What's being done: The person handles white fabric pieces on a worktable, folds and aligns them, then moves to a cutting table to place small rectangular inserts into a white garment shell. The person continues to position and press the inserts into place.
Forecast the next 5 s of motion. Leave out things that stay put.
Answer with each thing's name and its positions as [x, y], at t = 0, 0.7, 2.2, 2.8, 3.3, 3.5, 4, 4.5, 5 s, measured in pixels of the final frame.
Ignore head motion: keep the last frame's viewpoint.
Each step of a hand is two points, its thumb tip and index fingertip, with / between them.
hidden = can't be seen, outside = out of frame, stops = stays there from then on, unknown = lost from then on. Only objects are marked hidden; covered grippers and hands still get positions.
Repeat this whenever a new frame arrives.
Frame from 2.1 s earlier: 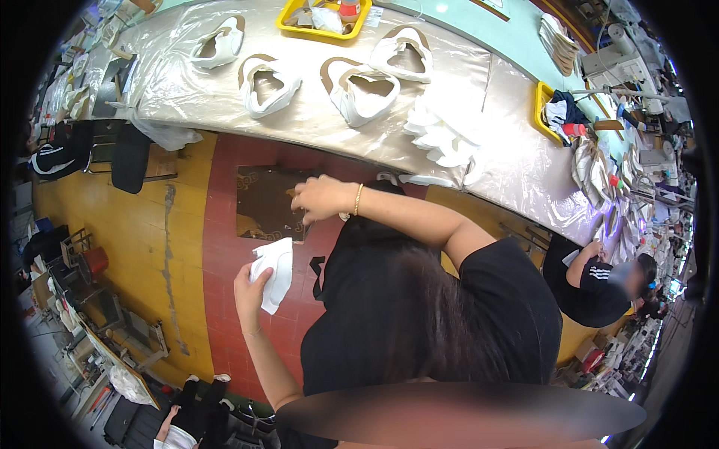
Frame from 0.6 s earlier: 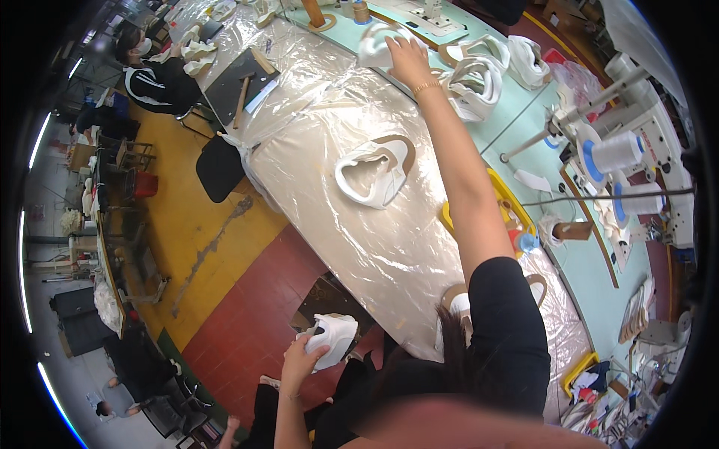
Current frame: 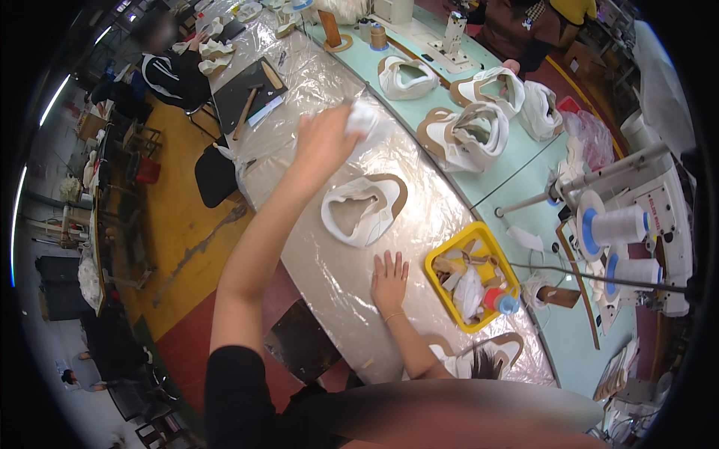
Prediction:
left hand: [362, 136]/[350, 107] [422, 174]/[425, 131] [183, 368]/[188, 359] [104, 292]/[119, 275] [90, 227]/[105, 213] [90, 211]/[103, 198] [98, 184]/[112, 170] [118, 164]/[133, 159] [131, 156]/[137, 155]
right hand: [376, 271]/[381, 254] [387, 268]/[389, 253] [159, 355]/[159, 353] [96, 295]/[94, 274] [84, 230]/[86, 209] [84, 229]/[82, 211] [83, 202]/[84, 182] [91, 190]/[100, 159] [94, 169]/[107, 140]

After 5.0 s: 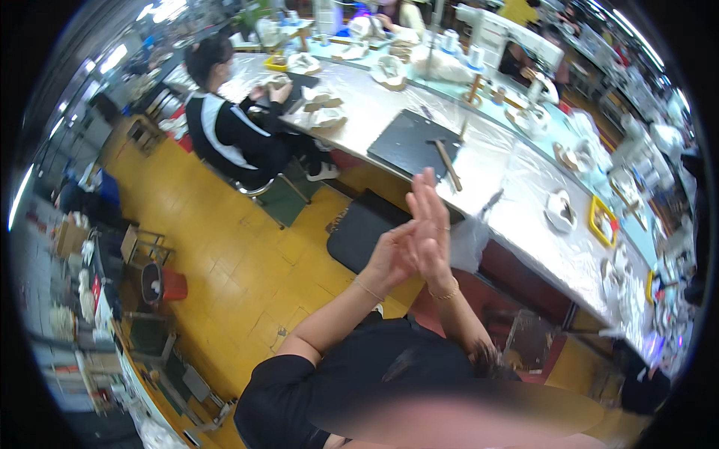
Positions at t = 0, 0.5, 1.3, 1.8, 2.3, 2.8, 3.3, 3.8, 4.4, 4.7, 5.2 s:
left hand: [410, 221]/[432, 215] [363, 187]/[387, 168] [290, 170]/[329, 126] [293, 175]/[331, 173] [253, 218]/[279, 210] [211, 253]/[220, 248] [157, 258]/[164, 254] [128, 243]/[132, 241] [125, 206]/[130, 206] [118, 202]/[122, 201] [119, 204]/[123, 203]
right hand: [430, 243]/[428, 181] [398, 234]/[413, 179] [363, 240]/[384, 192] [376, 251]/[377, 226] [345, 256]/[335, 244] [281, 282]/[272, 274] [205, 283]/[200, 279] [160, 252]/[155, 254] [151, 217]/[151, 217] [134, 209]/[133, 208] [132, 210]/[132, 211]

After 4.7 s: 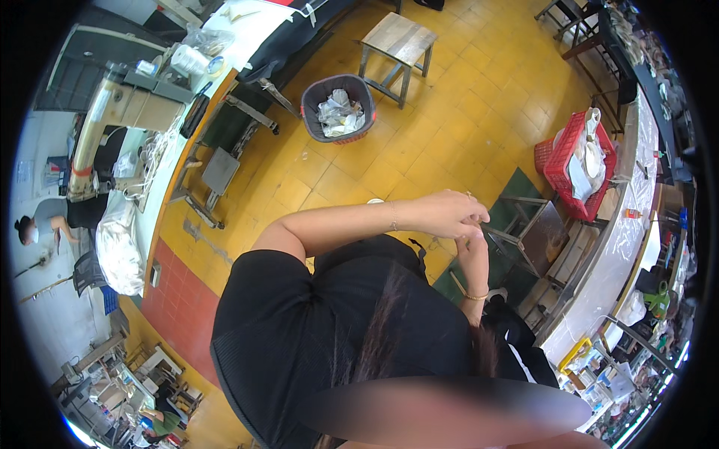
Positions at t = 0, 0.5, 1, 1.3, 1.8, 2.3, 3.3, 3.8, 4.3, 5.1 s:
left hand: [477, 238]/[481, 220] [478, 188]/[482, 174] [488, 94]/[477, 82] [493, 79]/[485, 68] [462, 54]/[456, 48] [348, 3]/outside [316, 9]/[305, 10] [324, 15]/[318, 19] outside [339, 4]/[336, 7]
right hand: [457, 234]/[462, 216] [463, 169]/[461, 156] [482, 72]/[476, 62] [473, 96]/[468, 89] [459, 55]/[454, 49] outside outside outside outside outside

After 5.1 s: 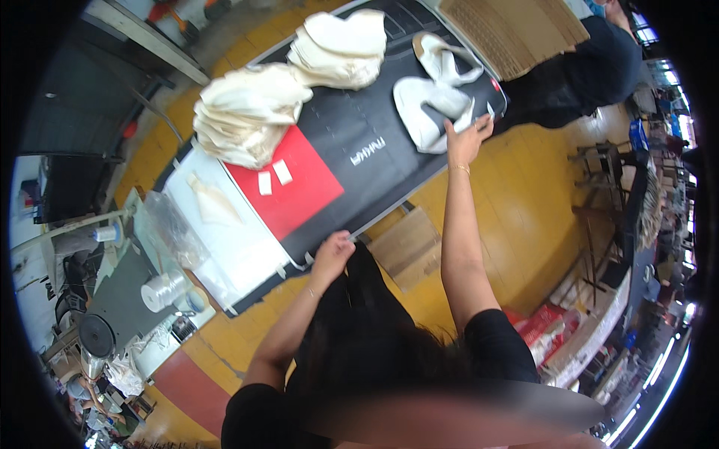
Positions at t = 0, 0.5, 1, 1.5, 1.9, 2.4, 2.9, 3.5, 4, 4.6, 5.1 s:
white shoe upper with grey lining: [431, 112] [435, 122] [413, 139] [404, 165] [384, 185] [353, 161] [364, 210] [347, 176] [345, 187] stops
white shoe upper with tan toe: [446, 59] [446, 59] [443, 72] [445, 74] [444, 75] [442, 78] [442, 78] [442, 78] hidden hidden hidden
small rectangular cream insert: [490, 111] [482, 137] [472, 140] [466, 174] [446, 186] [413, 173] [398, 182] [381, 191] [383, 196] [373, 191] [361, 192]
left hand: [351, 246]/[346, 235] [366, 213]/[362, 201] [445, 103]/[444, 85] [444, 92]/[452, 67] [453, 114]/[458, 101] [331, 199]/[296, 181] [352, 251]/[334, 198] [343, 215]/[310, 178] [355, 234]/[315, 193] [360, 236]/[319, 197] [361, 237]/[320, 199]
right hand: [450, 121]/[491, 115] [459, 147]/[493, 133] [439, 153]/[479, 141] [433, 189]/[471, 174] [415, 206]/[454, 182] [379, 192]/[419, 172] [374, 203]/[390, 190] [351, 203]/[385, 189] [388, 198]/[387, 195] [377, 187]/[380, 189] [363, 189]/[369, 191]

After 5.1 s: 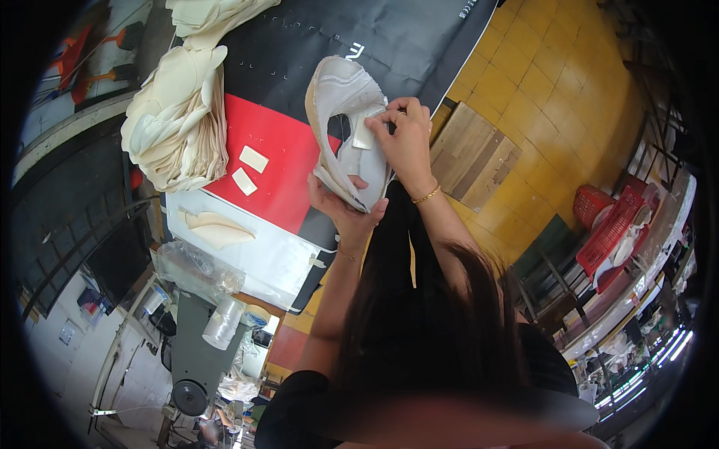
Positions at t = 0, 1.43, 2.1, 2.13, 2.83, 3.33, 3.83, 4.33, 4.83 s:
right hand: [368, 124]/[378, 121] [364, 135]/[381, 110] [371, 131]/[376, 120] [371, 128]/[376, 118] [409, 34]/[419, 23] [376, 127]/[395, 115] [363, 115]/[383, 104] [366, 145]/[374, 134] [364, 142]/[370, 131]

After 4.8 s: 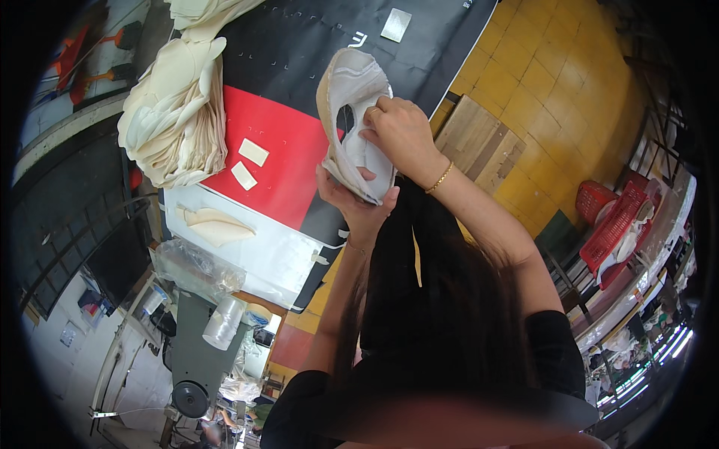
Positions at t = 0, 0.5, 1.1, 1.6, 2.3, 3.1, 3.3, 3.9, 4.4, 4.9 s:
white shoe upper with grey lining: [355, 123] [356, 124] [353, 124] [355, 124] [330, 125] [337, 128] [270, 134] [318, 116] [337, 117] [339, 116]
small rectangular cream insert: hidden hidden hidden [370, 120] [365, 120] [366, 119] [347, 87] hidden hidden hidden
small rectangular glossy insert: [395, 25] [395, 25] [395, 25] [395, 25] [395, 25] [392, 31] [432, 28] [332, 133] hidden hidden
small backing paper slip: hidden hidden hidden [439, 77] [407, 163] hidden hidden hidden hidden hidden
left hand: [397, 188]/[320, 164] [398, 186]/[320, 163] [398, 187]/[318, 164] [396, 188]/[319, 165] [358, 192]/[284, 192] [348, 202]/[307, 183] [336, 194]/[276, 193] [378, 167]/[319, 160] [390, 175]/[323, 170] [390, 173]/[328, 165]
right hand: [368, 133]/[374, 122] [370, 129]/[375, 122] [366, 136]/[372, 127] [459, 79]/[458, 80] [414, 172]/[412, 168] [394, 18]/[403, 11] [441, 18]/[442, 19] [336, 118]/[337, 105] [341, 122]/[331, 104] [339, 122]/[340, 114]

